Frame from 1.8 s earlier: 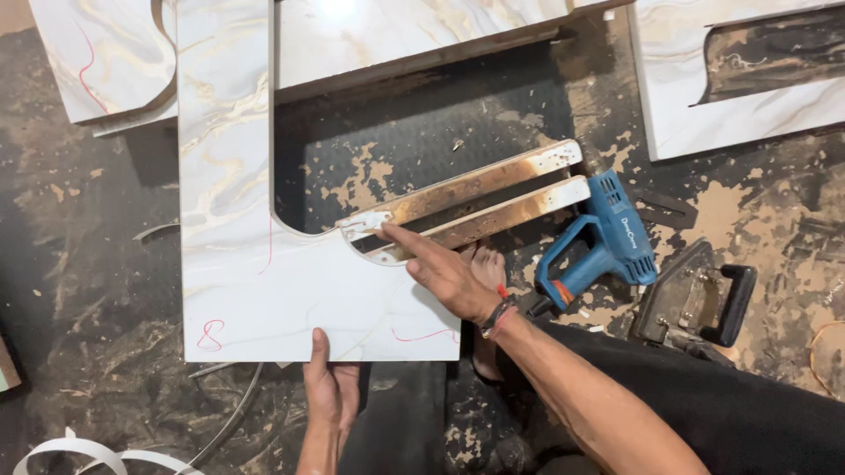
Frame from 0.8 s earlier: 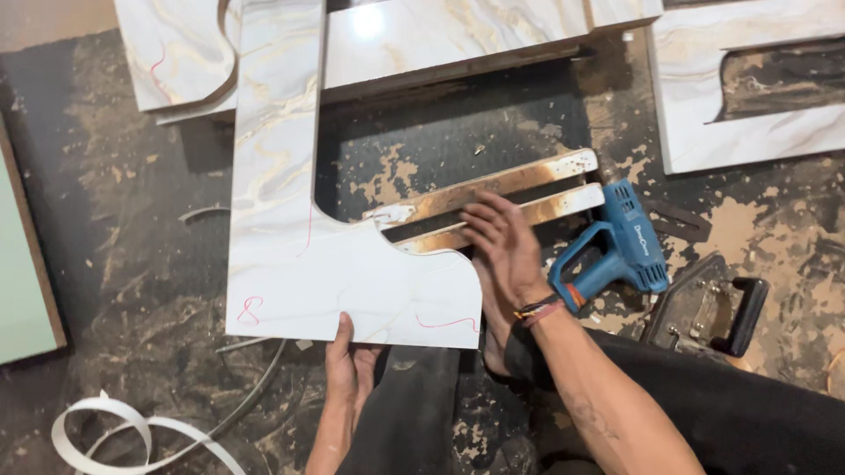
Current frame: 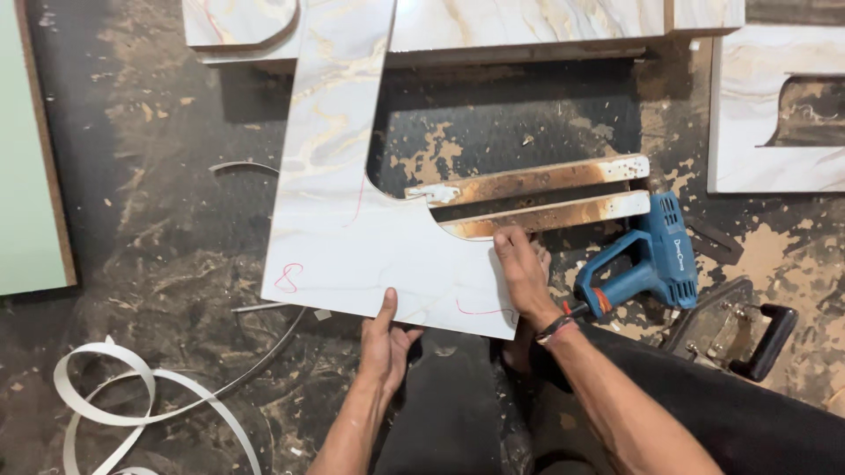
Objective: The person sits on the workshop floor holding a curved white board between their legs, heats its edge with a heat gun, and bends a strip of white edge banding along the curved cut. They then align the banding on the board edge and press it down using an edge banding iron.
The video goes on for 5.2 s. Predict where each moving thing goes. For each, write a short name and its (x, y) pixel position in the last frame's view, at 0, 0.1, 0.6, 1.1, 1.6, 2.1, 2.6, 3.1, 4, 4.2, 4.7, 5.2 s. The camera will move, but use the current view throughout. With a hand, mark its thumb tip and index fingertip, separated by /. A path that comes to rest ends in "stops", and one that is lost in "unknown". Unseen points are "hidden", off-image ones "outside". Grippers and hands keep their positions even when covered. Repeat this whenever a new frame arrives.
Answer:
white marble-patterned curved board marked 8: (327, 165) (329, 163) (340, 152) (398, 167) (396, 168) (401, 146) (451, 132) (476, 128) (479, 58) (473, 37) outside (752, 112)
left hand: (389, 292)/(398, 279) (392, 293)/(399, 280) (305, 225)/(298, 222) (394, 272)/(378, 270) (390, 276)/(379, 276) (393, 187)/(381, 189) (434, 203)/(408, 196) (455, 237)/(418, 215) (480, 208)/(418, 160) (484, 211)/(409, 164) outside (716, 114)/(669, 68)
right hand: (501, 239)/(495, 243) (508, 236)/(495, 241) (516, 247)/(512, 244) (580, 224)/(572, 233) (559, 235)/(560, 241) (593, 268)/(607, 216) (652, 298)/(667, 268) (665, 309)/(679, 284) (674, 341)/(684, 312) (678, 340)/(683, 309) (629, 325)/(666, 299) (619, 327)/(619, 312)

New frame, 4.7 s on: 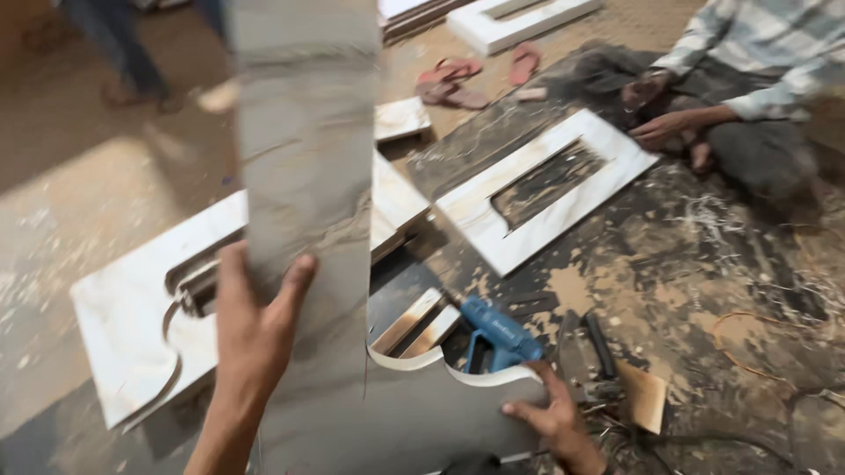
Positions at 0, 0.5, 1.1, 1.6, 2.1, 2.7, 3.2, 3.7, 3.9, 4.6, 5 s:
white marble-patterned curved board marked 8: (310, 251) (444, 252) (452, 264) (484, 213) (527, 162) stops
blue heat gun: (499, 334) (499, 334) (499, 334) (499, 334) (499, 334) (499, 334) (506, 342) (520, 354) (520, 355) outside outside
left hand: (310, 262)/(275, 249) (433, 262)/(400, 256) (398, 319)/(381, 328) (308, 384)/(294, 369) (368, 429)/(372, 439) (365, 430)/(364, 438) (367, 430)/(365, 435) (370, 434)/(364, 437) (367, 435)/(360, 437) (369, 435)/(359, 430) outside
right hand: (509, 408)/(519, 370) (536, 411)/(537, 397) (567, 377)/(557, 376) (598, 266)/(597, 266) (607, 228)/(607, 237) (533, 360)/(534, 358) (489, 373)/(518, 371) (529, 389)/(517, 389) (535, 393)/(511, 395) outside outside

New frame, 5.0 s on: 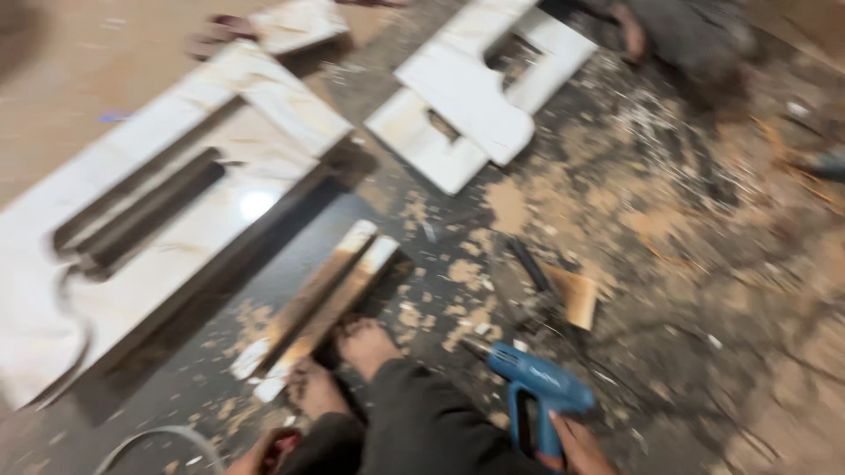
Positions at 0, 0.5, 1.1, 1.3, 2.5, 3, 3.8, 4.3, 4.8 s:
white marble-patterned curved board with raw edges: (125, 145) (125, 145) (125, 145) (125, 145) (125, 145) (149, 167) (178, 202) (236, 242) (285, 321)
left hand: (296, 427)/(294, 415) (306, 357)/(288, 342) (313, 361)/(298, 346) (313, 359)/(300, 343) (67, 429)/(39, 408) (134, 377)/(84, 352) (113, 402)/(87, 378) outside outside
right hand: (550, 402)/(544, 413) (351, 331)/(349, 316) (363, 329)/(358, 317) (358, 326)/(353, 312) (282, 182)/(263, 119) (371, 175)/(340, 131) (400, 173)/(372, 153) (428, 51)/(413, 44) (478, 82)/(458, 73)

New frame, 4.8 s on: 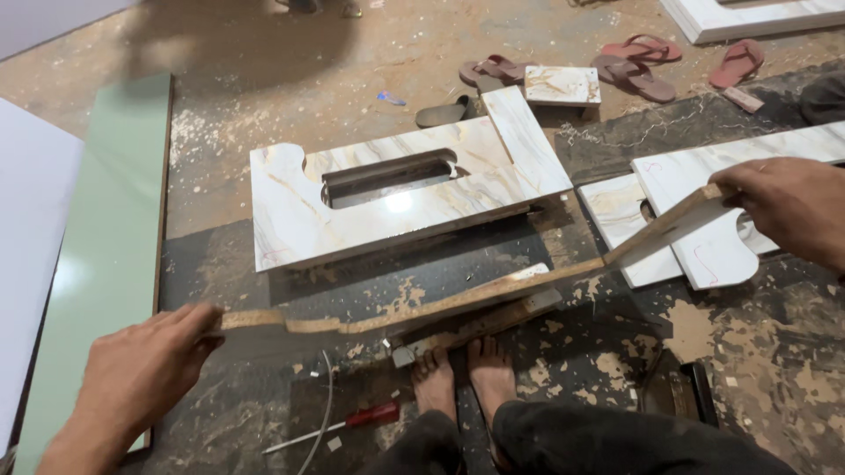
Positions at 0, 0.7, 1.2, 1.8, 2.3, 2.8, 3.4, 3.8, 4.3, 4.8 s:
white marble-patterned curved board with raw edges: (422, 311) (421, 317) (408, 320) (396, 325) (401, 324) (447, 304) (384, 354) (233, 331) (225, 157) (316, 147)
left hand: (219, 339)/(207, 325) (240, 337)/(223, 316) (276, 342)/(257, 316) (216, 370)/(178, 334) (234, 344)/(219, 347) (276, 352)/(269, 336) (251, 340)/(240, 327) (270, 181)/(257, 103) (328, 232)/(310, 200) (382, 198)/(360, 188)
right hand: (743, 204)/(724, 187) (527, 316)/(518, 282) (486, 305)/(465, 282) (483, 305)/(475, 298) (485, 305)/(474, 299) (518, 297)/(510, 294) (501, 283)/(501, 261) (379, 203)/(429, 234) (408, 149)/(376, 186) (452, 240)/(441, 167)

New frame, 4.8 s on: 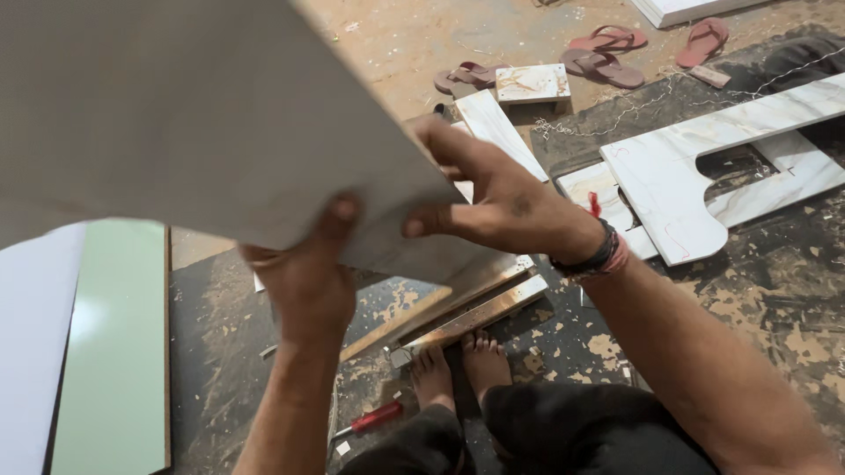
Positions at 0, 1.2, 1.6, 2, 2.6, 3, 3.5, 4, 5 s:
white marble-patterned curved board with raw edges: (284, 165) (380, 252) (386, 260) (401, 284) (411, 296) (415, 286) (409, 290) (407, 299) (429, 299)
long white edge banding strip: outside outside outside (308, 401) (366, 264) (373, 267) (358, 263) (376, 266) (465, 253)
left hand: (342, 202)/(322, 196) (351, 316)/(352, 317) (358, 404)/(351, 398) (347, 447)/(346, 428) (394, 292)/(387, 276) (395, 292)/(391, 275) (317, 306)/(323, 295) (216, 369)/(210, 353) (619, 211)/(624, 206)
right hand: (402, 231)/(388, 170) (431, 237)/(428, 224) (443, 241)/(440, 227) (444, 263)/(438, 246) (465, 247)/(447, 239) (476, 253)/(462, 237) (531, 239)/(522, 225) (635, 199)/(624, 187) (635, 203)/(632, 175)

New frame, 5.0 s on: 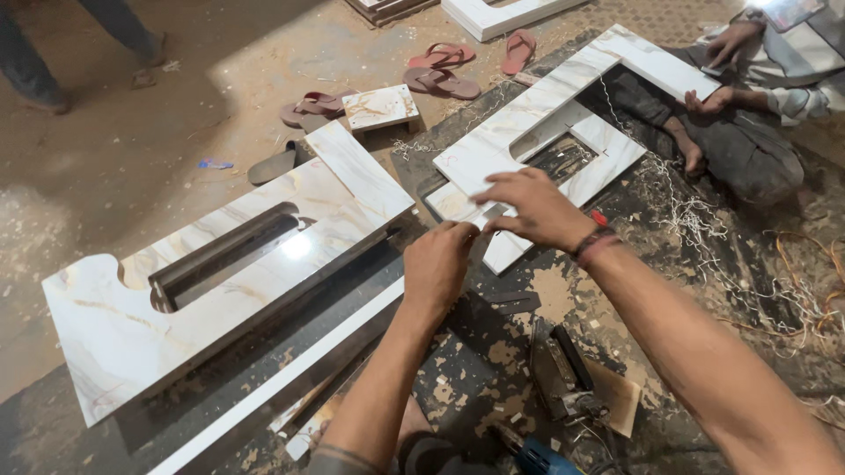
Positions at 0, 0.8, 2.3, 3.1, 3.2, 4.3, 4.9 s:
white marble-patterned curved board with raw edges: (304, 383) (320, 364) (280, 392) (373, 327) (378, 321) (302, 377) (310, 369)
long white edge banding strip: (291, 372) (310, 359) (248, 397) (376, 299) (375, 301) (226, 415) (250, 395)
old metal iron with black handle: (565, 376) (565, 373) (468, 226) (496, 216) (505, 213) (379, 287) (417, 254)
left hand: (473, 238)/(477, 231) (457, 255)/(458, 250) (434, 264)/(429, 260) (364, 319)/(356, 316) (364, 320)/(357, 315) (287, 376)/(276, 362) (292, 377)/(279, 365)
right hand: (485, 226)/(476, 199) (556, 340)/(556, 342) (446, 173)/(469, 170) (479, 168)/(491, 176) (496, 163)/(512, 172) (363, 223)/(384, 211) (402, 192)/(422, 187)

